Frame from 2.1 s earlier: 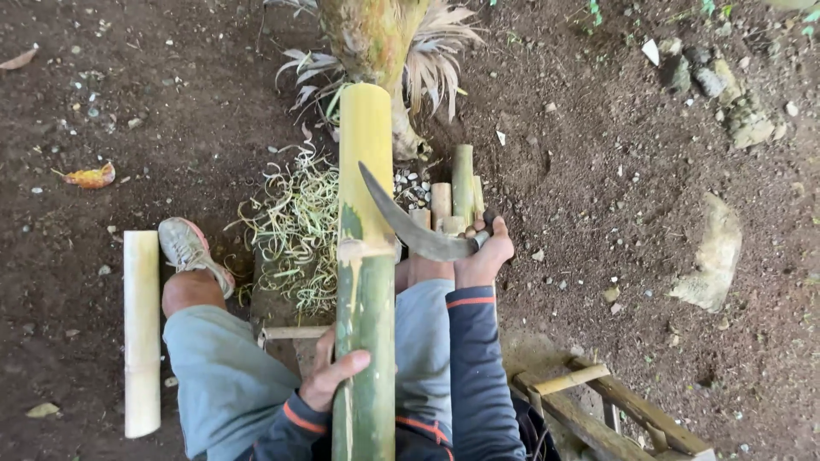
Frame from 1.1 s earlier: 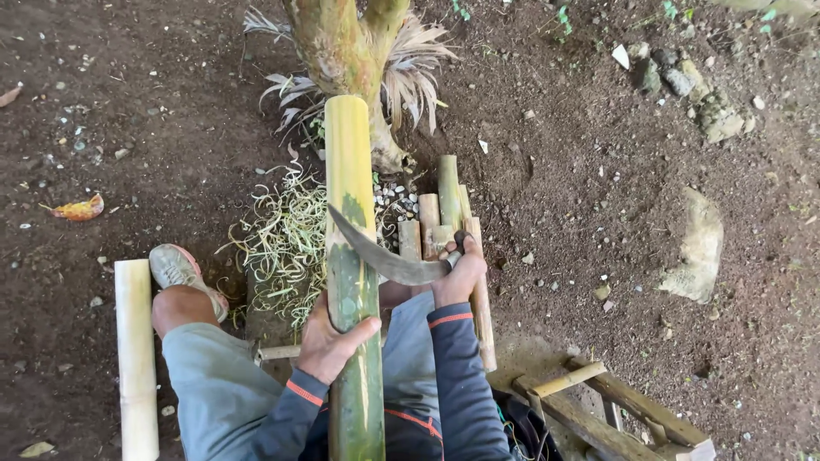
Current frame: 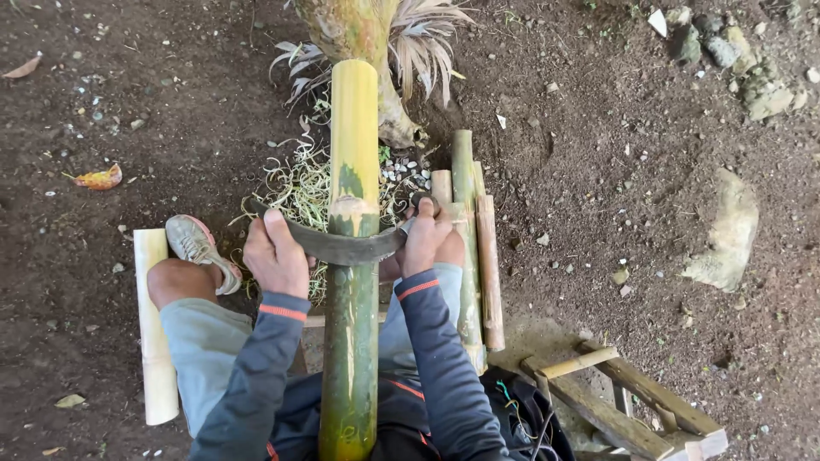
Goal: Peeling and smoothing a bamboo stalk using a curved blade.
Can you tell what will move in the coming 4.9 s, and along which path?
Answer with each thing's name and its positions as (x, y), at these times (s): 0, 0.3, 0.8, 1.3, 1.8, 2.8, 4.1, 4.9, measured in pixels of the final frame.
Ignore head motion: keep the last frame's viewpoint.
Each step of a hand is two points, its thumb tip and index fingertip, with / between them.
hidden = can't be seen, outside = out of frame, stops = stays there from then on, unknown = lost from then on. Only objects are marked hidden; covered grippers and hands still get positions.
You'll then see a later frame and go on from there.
curved sickle blade: (348, 251) (348, 269) (349, 266) (350, 248) (350, 249) (354, 209) (358, 191) (348, 251)
left hand: (271, 211)/(290, 231) (273, 227)/(286, 255) (276, 226)/(298, 254) (274, 206)/(285, 234) (277, 202)/(291, 224) (289, 153)/(297, 180) (302, 134)/(303, 148) (272, 213)/(294, 240)
right hand: (426, 198)/(420, 199) (425, 220)/(418, 221) (420, 212)/(413, 212) (431, 196)/(425, 199) (429, 195)/(426, 195) (424, 171)/(417, 172) (415, 168)/(409, 168) (423, 193)/(418, 193)

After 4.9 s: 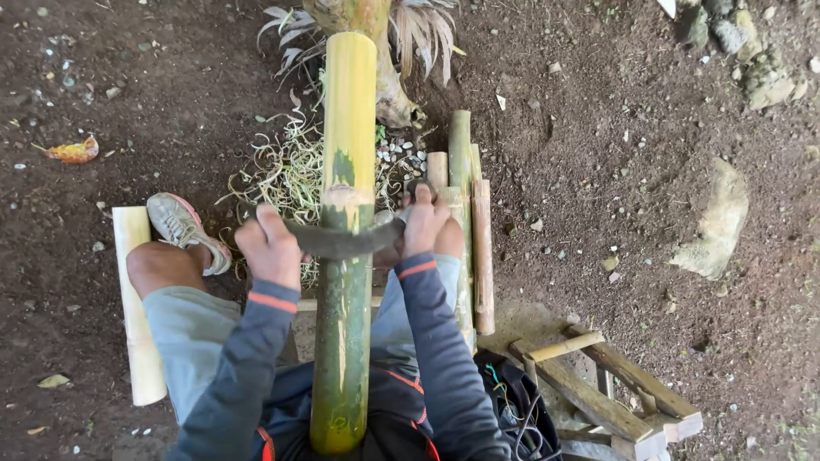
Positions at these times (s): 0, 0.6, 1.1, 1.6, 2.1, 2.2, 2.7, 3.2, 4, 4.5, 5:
curved sickle blade: (343, 245) (344, 246) (343, 207) (344, 214) (347, 218) (348, 251) (342, 177) (341, 279) (346, 236) (341, 273) (341, 266)
left hand: (265, 205)/(288, 233) (263, 208)/(286, 237) (256, 168)/(275, 192) (257, 174)/(280, 202) (265, 175)/(285, 205) (268, 196)/(283, 225) (251, 126)/(259, 139) (252, 237)/(273, 260) (257, 200)/(271, 217) (249, 230)/(270, 255) (256, 221)/(274, 245)
right hand: (422, 185)/(417, 185) (422, 187)/(416, 188) (422, 150)/(419, 151) (425, 156)/(421, 162) (435, 165)/(432, 165) (435, 194)/(432, 191) (428, 125)/(429, 123) (434, 216)/(433, 210) (435, 173)/(437, 170) (429, 201)/(424, 200) (432, 191)/(427, 190)

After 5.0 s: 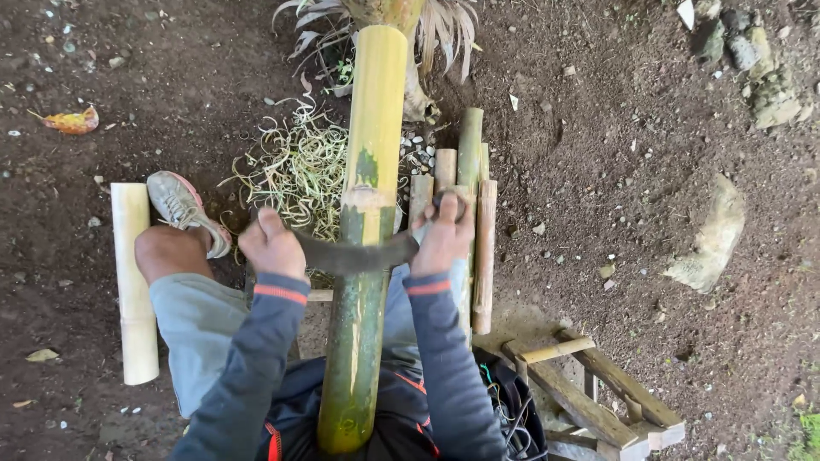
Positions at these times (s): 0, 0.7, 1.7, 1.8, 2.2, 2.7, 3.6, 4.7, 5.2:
curved sickle blade: (351, 260) (355, 218) (355, 237) (357, 260) (353, 193) (352, 229) (360, 246) (357, 204) (361, 195)
left hand: (265, 206)/(282, 232) (264, 159)/(284, 189) (264, 172)/(288, 206) (269, 194)/(282, 222) (257, 131)/(278, 156) (259, 164)/(279, 196) (278, 171)/(295, 201) (264, 128)/(269, 145) (278, 119)/(294, 145)
right hand: (451, 191)/(446, 189) (451, 173)/(448, 173) (450, 184)/(447, 175) (462, 204)/(454, 201) (448, 142)/(445, 139) (451, 176)/(444, 176) (461, 203)/(454, 201) (448, 166)/(441, 163) (453, 162)/(447, 164)

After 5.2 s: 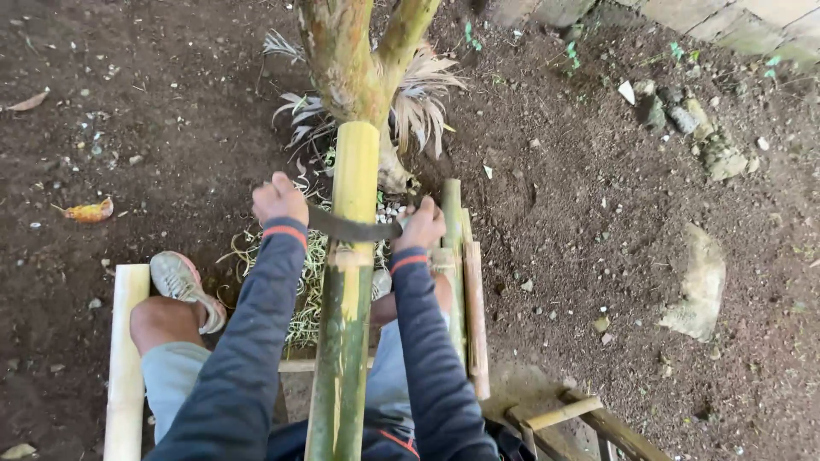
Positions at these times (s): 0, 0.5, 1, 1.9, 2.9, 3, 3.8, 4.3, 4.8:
curved sickle blade: (351, 230) (352, 234) (351, 243) (360, 259) (359, 258) (359, 261) (357, 255) (349, 263) (351, 257)
left hand: (278, 170)/(292, 192) (269, 186)/(274, 201) (275, 205)/(289, 223) (283, 210)/(290, 226) (285, 204)/(295, 226) (285, 211)/(297, 234) (277, 200)/(292, 221) (274, 226)/(288, 249) (276, 226)/(294, 242)
right hand: (429, 197)/(424, 198) (428, 191)/(424, 193) (429, 199)/(430, 198) (438, 212)/(439, 210) (438, 213)/(437, 214) (438, 212)/(437, 211) (433, 207)/(428, 207) (428, 208)/(430, 205) (425, 203)/(427, 200)

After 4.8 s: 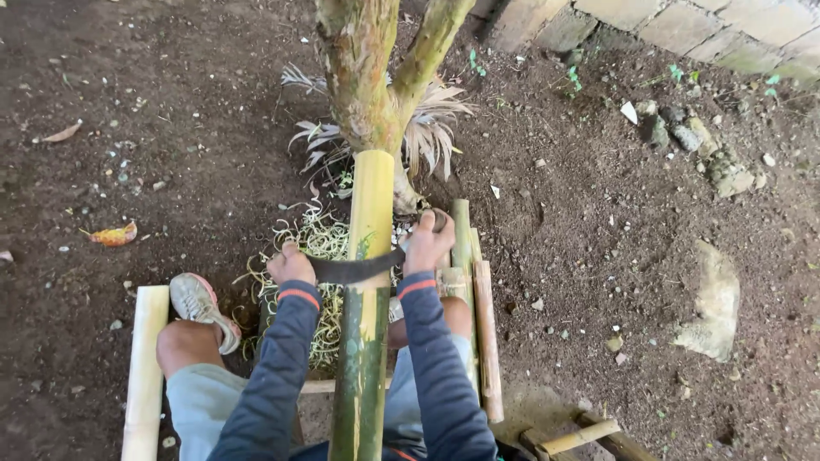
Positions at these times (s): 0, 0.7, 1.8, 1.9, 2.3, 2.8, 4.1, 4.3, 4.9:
curved sickle blade: (357, 270) (357, 290) (351, 275) (348, 266) (355, 261) (351, 274) (355, 265) (353, 246) (356, 228)
left hand: (285, 242)/(302, 257) (283, 255)/(294, 277) (280, 248)/(286, 259) (274, 236)/(284, 253) (286, 230)/(298, 247) (273, 237)/(288, 260) (279, 227)/(290, 251) (277, 208)/(294, 230) (279, 185)/(292, 202)
right hand: (429, 216)/(431, 213) (432, 227)/(436, 222) (422, 217)/(427, 215) (418, 213)/(422, 214) (431, 205)/(433, 206) (424, 221)/(426, 222) (430, 213)/(433, 214) (423, 199)/(425, 200) (425, 193)/(424, 198)

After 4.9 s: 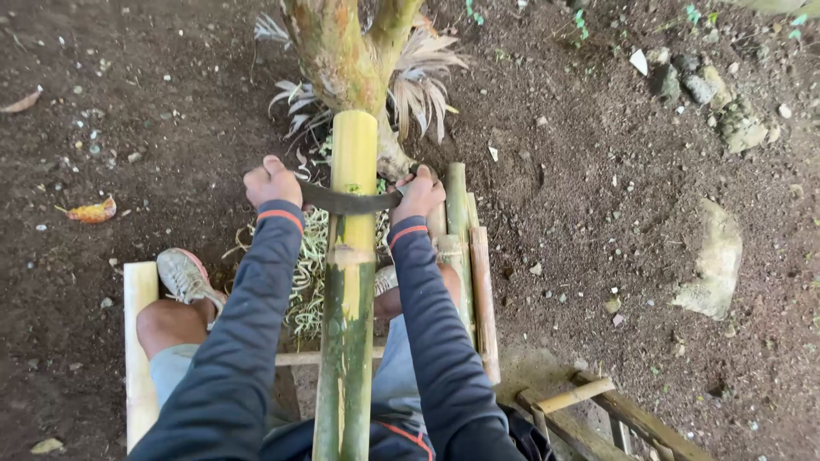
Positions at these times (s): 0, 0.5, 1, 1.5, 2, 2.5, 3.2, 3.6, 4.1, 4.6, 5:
curved sickle blade: (348, 204) (347, 300) (340, 317) (338, 329) (339, 327) (342, 324) (348, 330) (348, 292) (348, 268) (348, 254) (356, 263)
left hand: (264, 158)/(279, 176) (264, 271)/(281, 295) (367, 388)/(349, 344) (368, 382)/(354, 345) (372, 382)/(358, 343) (271, 295)/(294, 305) (274, 301)/(297, 319) (275, 260)/(293, 279) (274, 236)/(294, 255) (270, 221)/(287, 240) (282, 231)/(302, 250)
right hand: (423, 166)/(422, 172) (426, 223)/(425, 225) (420, 252)/(412, 253) (413, 255)/(408, 261) (416, 257)/(411, 261) (430, 259)/(422, 259) (429, 262)/(425, 264) (428, 239)/(424, 242) (425, 217)/(423, 220) (424, 198)/(423, 197) (431, 207)/(432, 208)

